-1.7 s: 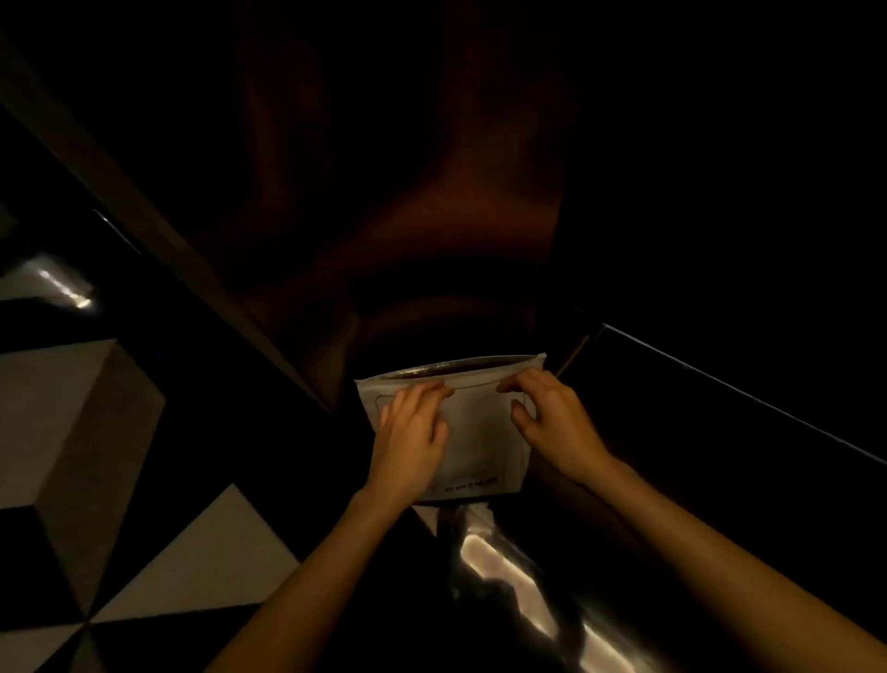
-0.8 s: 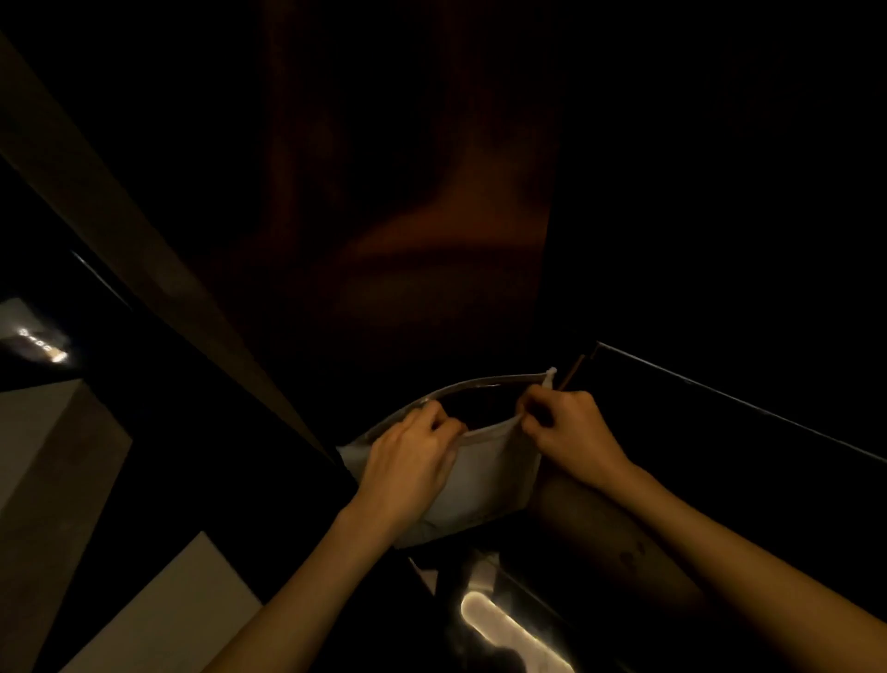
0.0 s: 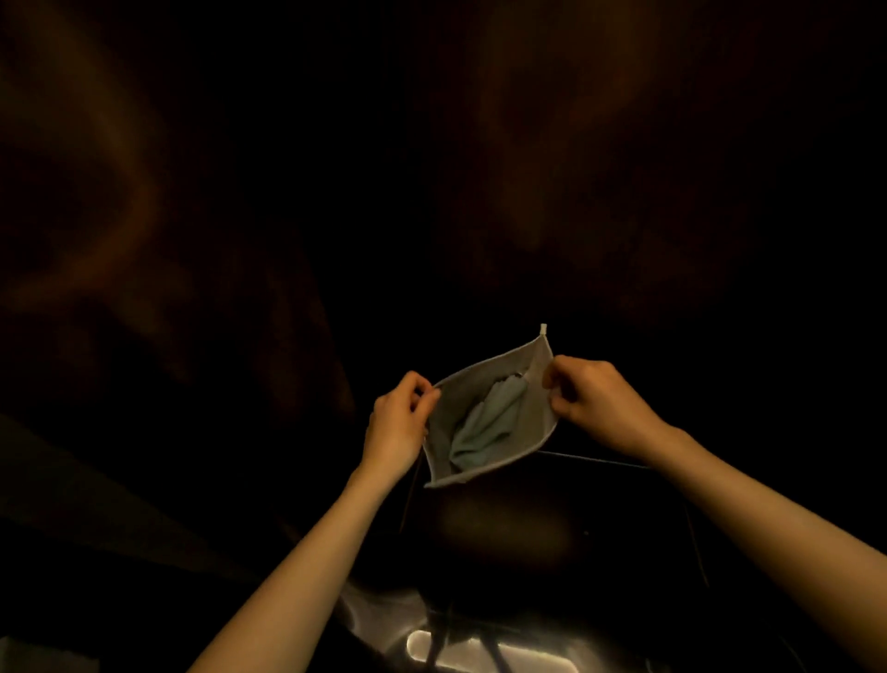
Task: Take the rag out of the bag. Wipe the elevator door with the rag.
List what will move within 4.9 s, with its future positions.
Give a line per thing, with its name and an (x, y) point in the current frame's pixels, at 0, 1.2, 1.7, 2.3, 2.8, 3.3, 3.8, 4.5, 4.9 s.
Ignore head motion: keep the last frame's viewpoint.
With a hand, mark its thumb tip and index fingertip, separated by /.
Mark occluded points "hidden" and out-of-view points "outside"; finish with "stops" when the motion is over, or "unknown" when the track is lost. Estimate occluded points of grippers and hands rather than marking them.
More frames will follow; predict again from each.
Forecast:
white zip bag: (488, 413) outside outside outside outside (508, 647) (474, 556) (570, 535) (649, 488)
light blue rag: (489, 420) outside (729, 624) outside outside outside outside (882, 617) (871, 513)
left hand: (435, 390)/(434, 401) outside outside outside (597, 600)/(604, 626) (465, 521)/(482, 541) (467, 415)/(491, 433) (515, 349)/(523, 365) (701, 383)/(650, 296)
right hand: (549, 395)/(544, 386) outside/(658, 626) (760, 666)/(731, 630) outside outside unknown

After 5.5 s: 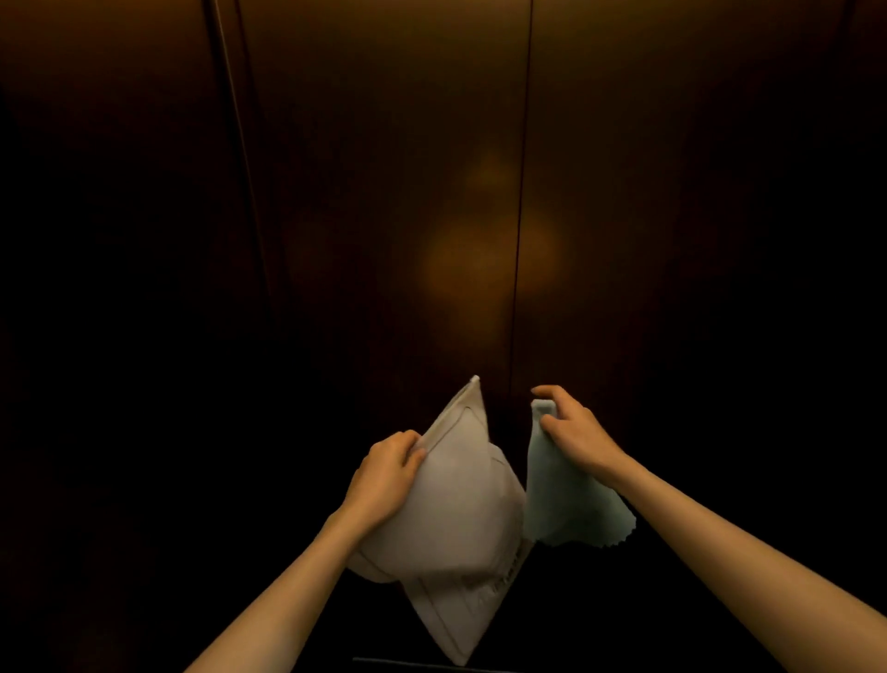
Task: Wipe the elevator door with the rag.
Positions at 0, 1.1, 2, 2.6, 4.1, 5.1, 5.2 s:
white zip bag: (450, 520) (403, 377) (423, 361) (418, 372) (414, 380) (428, 333) (428, 328)
light blue rag: (568, 488) (540, 338) (539, 301) (543, 333) (542, 394) (545, 270) (545, 265)
left hand: (425, 442)/(426, 451) (407, 333)/(413, 330) (419, 311)/(420, 310) (421, 326)/(421, 329) (417, 331)/(416, 333) (421, 274)/(422, 273) (420, 269)/(421, 268)
right hand: (537, 415)/(528, 391) (505, 339)/(514, 303) (518, 290)/(509, 273) (523, 336)/(506, 310) (521, 397)/(505, 383) (520, 259)/(512, 234) (520, 253)/(512, 227)

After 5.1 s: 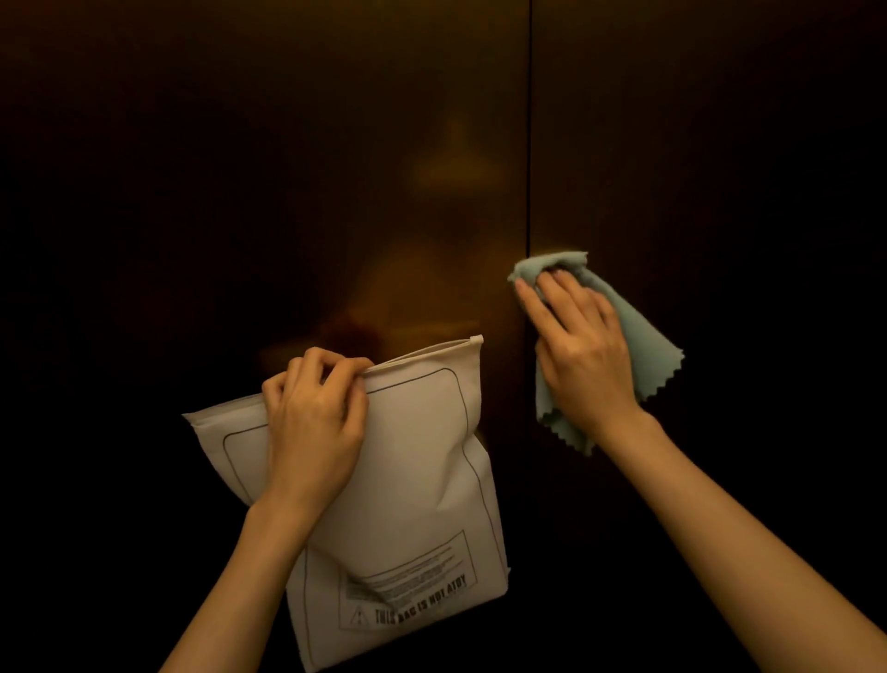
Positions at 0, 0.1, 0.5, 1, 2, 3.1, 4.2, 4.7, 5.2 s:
white zip bag: (381, 497) (381, 487) (381, 472) (364, 449) (359, 435) (355, 530) (349, 539) (355, 489) (362, 480)
light blue rag: (599, 344) (598, 337) (609, 282) (622, 320) (640, 245) (599, 506) (618, 352) (616, 331) (628, 319)
left hand: (358, 376)/(363, 366) (356, 367)/(361, 357) (368, 342)/(367, 341) (352, 297)/(353, 299) (362, 269)/(362, 272) (373, 404)/(371, 403) (355, 406)/(355, 404) (353, 346)/(350, 342) (360, 323)/(357, 322)
right hand: (547, 324)/(527, 278) (546, 314)/(527, 266) (557, 265)/(531, 213) (563, 304)/(534, 266) (561, 235)/(532, 212) (556, 542)/(555, 535) (561, 346)/(527, 336) (558, 318)/(527, 303) (568, 303)/(535, 279)

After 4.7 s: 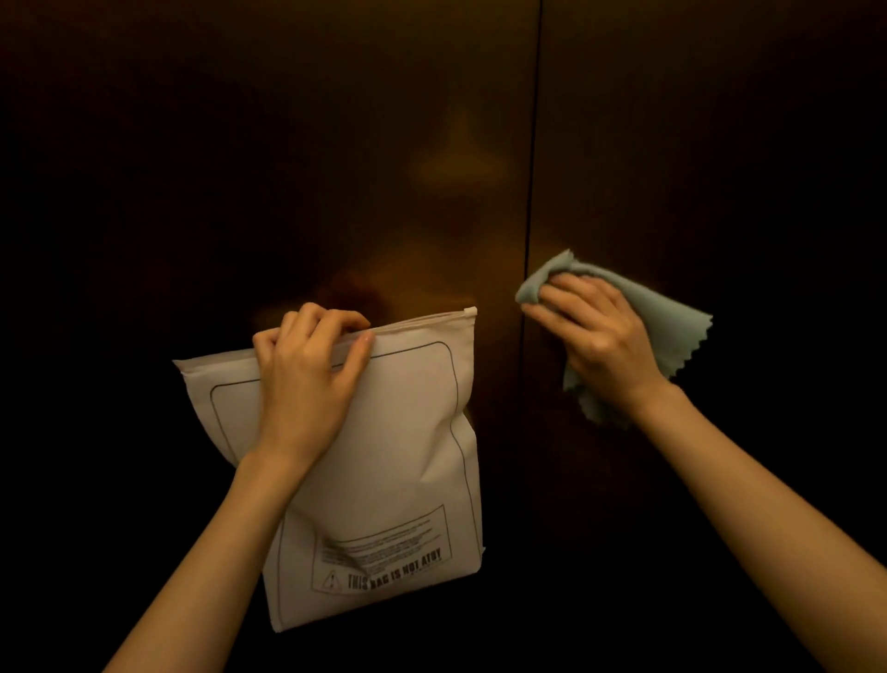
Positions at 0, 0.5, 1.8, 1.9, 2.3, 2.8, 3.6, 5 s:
white zip bag: (363, 465) (371, 456) (376, 409) (382, 407) (393, 392) (394, 382) (386, 374) (408, 279)
light blue rag: (617, 327) (628, 316) (646, 235) (651, 207) (651, 221) (653, 146) (653, 142) outside
left hand: (367, 330)/(363, 326) (375, 308)/(371, 308) (387, 257)/(383, 259) (387, 251)/(385, 253) (387, 241)/(387, 244) (397, 225)/(394, 227) (389, 218)/(386, 217) (412, 80)/(410, 89)
right hand: (562, 313)/(532, 297) (572, 298)/(542, 274) (579, 210)/(552, 179) (580, 177)/(556, 140) (583, 204)/(551, 175) (573, 119)/(541, 80) (576, 127)/(542, 83) outside

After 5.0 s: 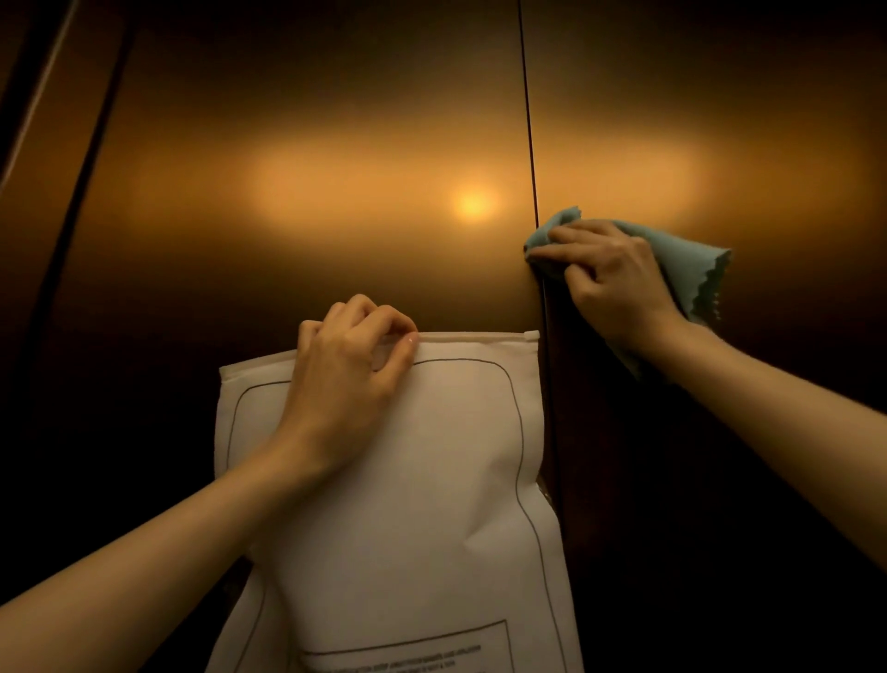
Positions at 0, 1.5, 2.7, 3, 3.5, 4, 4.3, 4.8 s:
white zip bag: (395, 527) (397, 338) outside outside outside outside outside outside
light blue rag: (640, 275) (596, 115) outside outside outside outside outside outside
left hand: (415, 328)/(413, 336) (408, 200)/(407, 198) outside outside outside outside outside outside
right hand: (573, 260)/(538, 244) (541, 77)/(514, 59) outside outside outside outside outside outside

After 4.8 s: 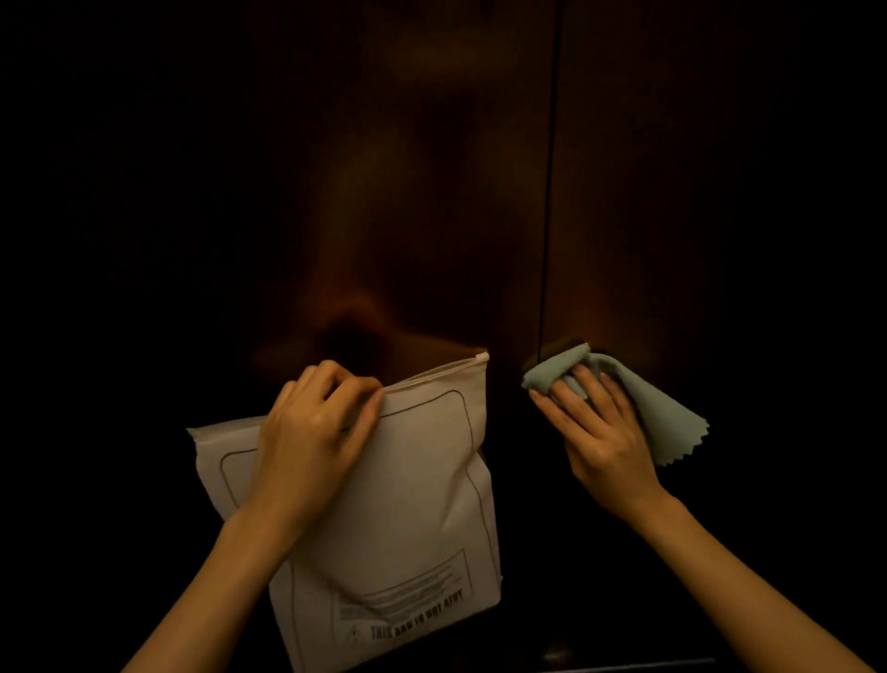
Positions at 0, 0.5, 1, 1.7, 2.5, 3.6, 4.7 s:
white zip bag: (374, 511) (420, 622) outside outside outside outside outside
light blue rag: (621, 400) (599, 524) (586, 585) (586, 568) (579, 590) (571, 671) outside
left hand: (375, 395)/(371, 390) (436, 543)/(425, 526) (453, 622)/(444, 606) (444, 647)/(437, 620) (442, 656)/(441, 634) (428, 669)/(425, 643) (460, 663)/(460, 641)
right hand: (566, 415)/(539, 380) (550, 530)/(534, 504) (549, 593)/(532, 567) (540, 567)/(538, 539) (545, 593)/(545, 560) outside/(545, 659) outside/(552, 659)

